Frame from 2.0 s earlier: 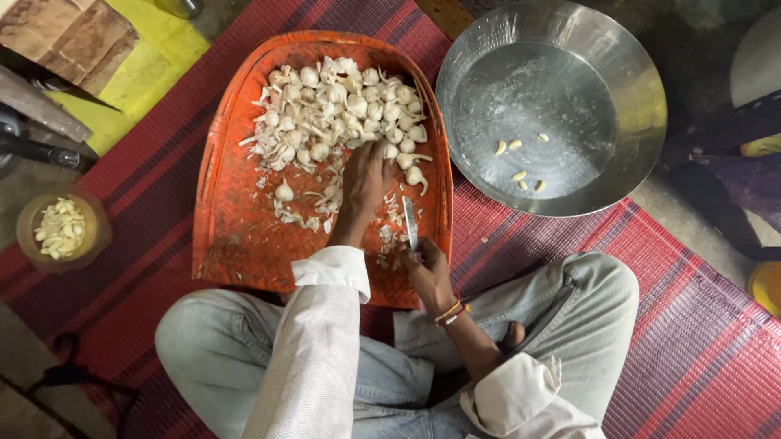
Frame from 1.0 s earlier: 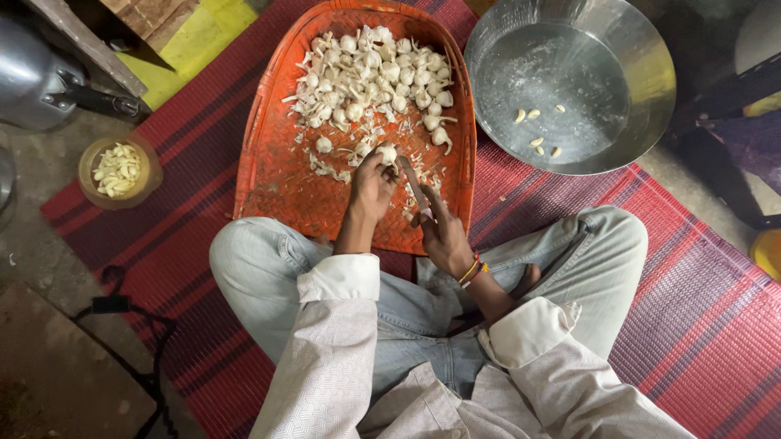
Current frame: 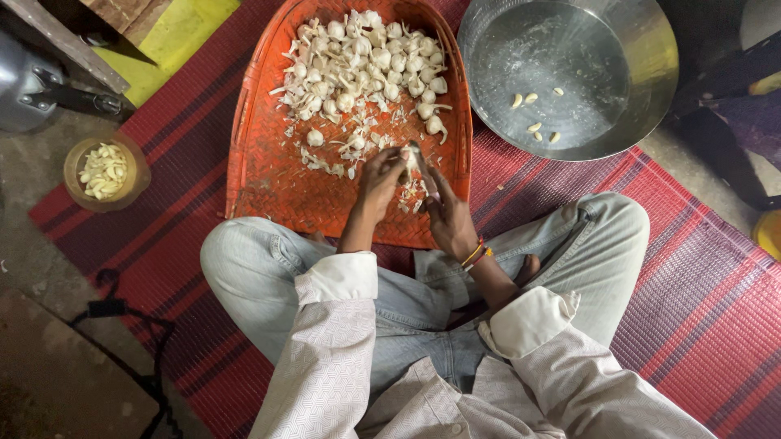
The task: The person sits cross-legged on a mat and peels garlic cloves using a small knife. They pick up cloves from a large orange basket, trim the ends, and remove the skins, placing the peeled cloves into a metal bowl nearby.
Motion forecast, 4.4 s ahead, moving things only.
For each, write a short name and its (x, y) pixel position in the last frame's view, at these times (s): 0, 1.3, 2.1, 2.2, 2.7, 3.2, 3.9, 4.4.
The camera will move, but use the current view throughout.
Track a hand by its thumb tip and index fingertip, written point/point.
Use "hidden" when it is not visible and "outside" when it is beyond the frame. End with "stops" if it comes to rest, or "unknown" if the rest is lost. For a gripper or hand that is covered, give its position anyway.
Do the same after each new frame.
small knife with pink handle: (427, 178) (426, 161) (452, 145) (455, 144) (431, 166) (412, 171) (416, 176) (422, 178)
white garlic bulb with stem: (405, 156) (407, 152) (426, 166) (425, 169) (407, 146) (388, 145) (390, 143) (397, 150)
left hand: (406, 157)/(410, 156) (400, 153)/(401, 145) (433, 170)/(434, 161) (435, 178)/(434, 158) (395, 142)/(412, 146) (384, 142)/(386, 136) (387, 143)/(386, 137) (396, 149)/(394, 149)
right hand: (429, 199)/(432, 164) (436, 180)/(437, 164) (435, 161)/(435, 166) (438, 161)/(436, 167) (424, 185)/(438, 170) (424, 191)/(425, 171) (428, 198)/(428, 180) (430, 198)/(432, 179)

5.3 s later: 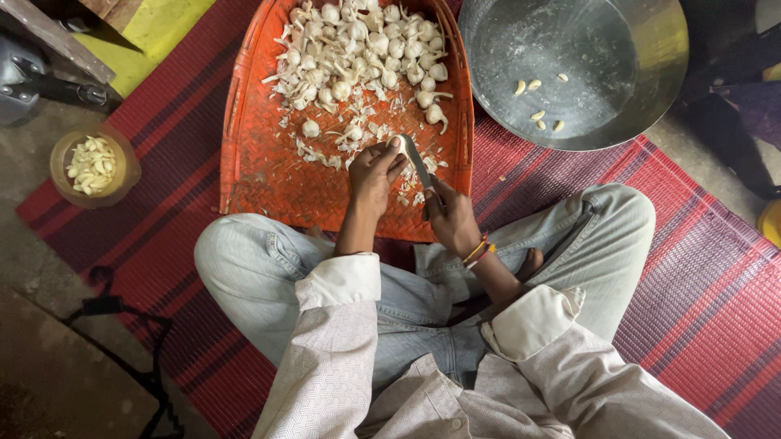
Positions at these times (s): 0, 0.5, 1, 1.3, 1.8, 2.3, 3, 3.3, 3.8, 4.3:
small knife with pink handle: (421, 171) (431, 163) (434, 159) (421, 163) (417, 167) (418, 167) (416, 169) (415, 170) (416, 170) (421, 166)
left hand: (396, 144)/(392, 148) (409, 158)/(407, 146) (410, 150)/(410, 139) (398, 140)/(395, 134) (392, 139)/(384, 137) (393, 142)/(385, 139) (391, 141)/(382, 140) (391, 141)/(381, 139) (391, 141)/(382, 138) (401, 146)/(393, 141)

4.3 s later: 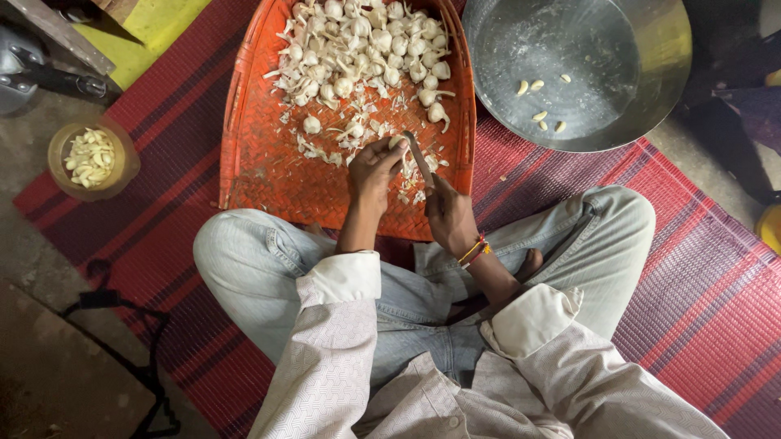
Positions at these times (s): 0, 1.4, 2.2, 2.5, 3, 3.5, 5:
small knife with pink handle: (422, 166) (432, 157) (451, 152) (451, 152) (435, 158) (423, 175) (424, 170)
white garlic bulb with stem: (398, 143) (416, 140) (429, 147) (421, 145) (390, 146) (412, 160) (435, 180)
left hand: (403, 146)/(395, 141) (411, 145)/(414, 139) (428, 163)/(426, 134) (418, 151)/(418, 132) (381, 137)/(395, 147) (401, 149)/(415, 167) (431, 166)/(430, 200)
right hand: (429, 190)/(428, 175) (435, 178)/(425, 176) (442, 169)/(442, 175) (442, 167)/(441, 172) (435, 182)/(441, 159) (435, 171)/(438, 171) (443, 172)/(441, 202)

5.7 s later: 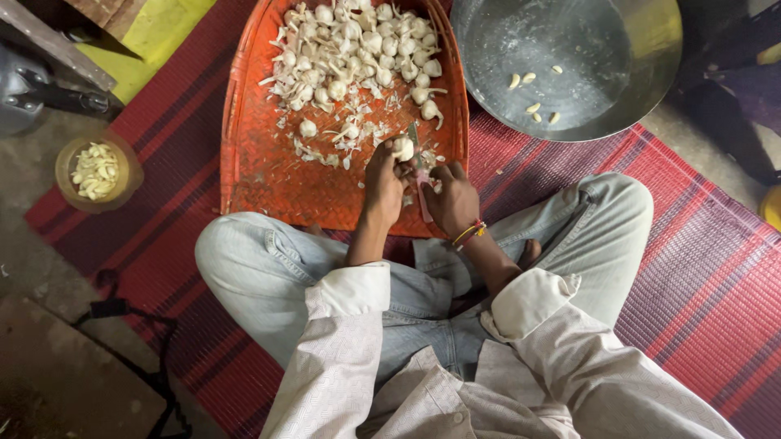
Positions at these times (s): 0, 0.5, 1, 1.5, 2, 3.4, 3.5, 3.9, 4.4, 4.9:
small knife with pink handle: (420, 171) (434, 169) (432, 151) (417, 162) (405, 175) (409, 187) (410, 186) (411, 186) (418, 183) (418, 183)
white garlic bulb with stem: (403, 149) (404, 141) (385, 139) (372, 144) (367, 143) (385, 156) (384, 155) (389, 155) stops
left hand: (389, 145)/(404, 144) (390, 143)/(402, 131) (356, 133)/(384, 123) (354, 135)/(374, 120) (352, 134)/(374, 131) (372, 145)/(390, 155) (373, 146)/(389, 156) (379, 147)/(394, 156) (389, 141)/(398, 147) (382, 143)/(397, 144)
right hand: (424, 186)/(433, 177) (434, 181)/(442, 189) (440, 176)/(429, 174) (426, 185)/(423, 175) (422, 204)/(414, 169) (418, 215)/(412, 181) (418, 216)/(411, 181) (419, 214)/(413, 179) (426, 207)/(424, 175) (424, 204)/(424, 170)

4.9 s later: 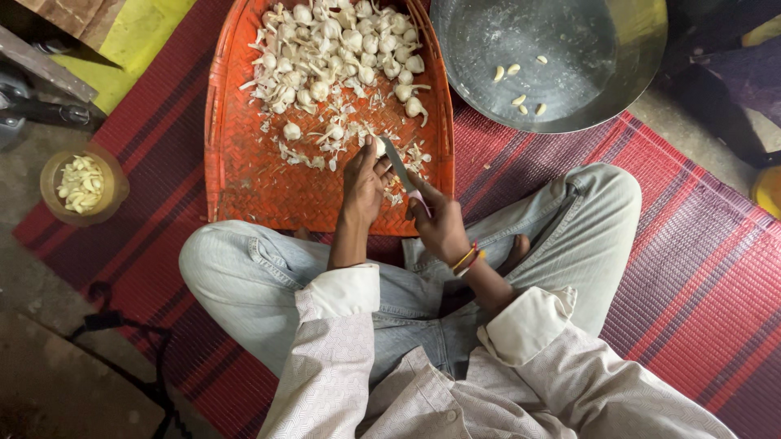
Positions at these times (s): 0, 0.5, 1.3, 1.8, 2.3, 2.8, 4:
small knife with pink handle: (405, 179) (406, 183) (406, 176) (403, 176) (409, 181) (412, 174) (405, 152)
white garlic bulb with stem: (376, 146) (379, 148) (380, 146) (371, 150) (372, 153) (381, 150) (401, 173)
left hand: (368, 141)/(383, 142) (373, 143)/(386, 146) (371, 142)/(385, 140) (378, 145)/(382, 140) (383, 148)/(384, 147) (369, 144)/(379, 142) (401, 170)/(404, 185)
right hand: (412, 200)/(410, 166) (409, 202)/(409, 171) (415, 200)/(408, 173) (423, 204)/(403, 170) (428, 212)/(409, 174) (411, 196)/(415, 166) (409, 171)/(420, 173)

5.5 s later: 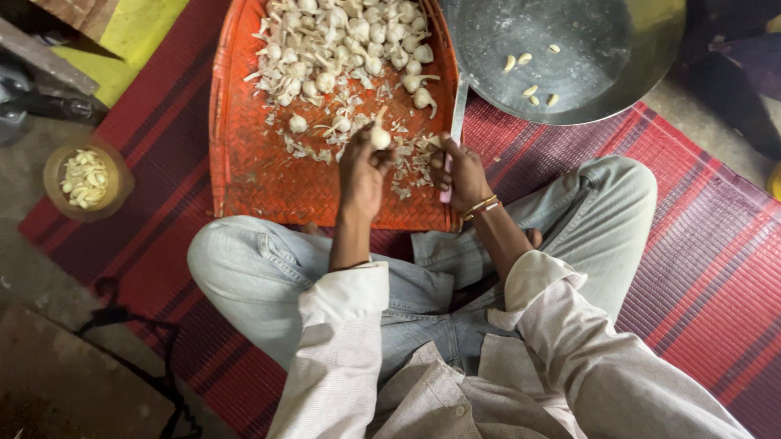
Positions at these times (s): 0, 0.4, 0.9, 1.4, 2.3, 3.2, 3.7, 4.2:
small knife with pink handle: (454, 138) (427, 112) (426, 121) (423, 126) (428, 122) (430, 122) (417, 140) (437, 127)
white garlic bulb with stem: (379, 137) (397, 140) (411, 144) (409, 145) (414, 145) (414, 149) (377, 141) (412, 153)
single garlic clove: (436, 141) (426, 130) (419, 127) stops
left hand: (367, 136)/(379, 129) (390, 144)/(390, 131) (404, 145)/(407, 132) (410, 148)/(412, 137) (414, 154)/(410, 139) (418, 163)/(409, 143) (372, 138)/(382, 141) (420, 163)/(412, 150)
right hand: (444, 136)/(434, 157) (425, 133)/(433, 131) (416, 149)/(410, 143) (417, 153)/(408, 151) (423, 149)/(413, 146) (426, 150)/(417, 155) (415, 165)/(416, 173) (422, 149)/(420, 151)

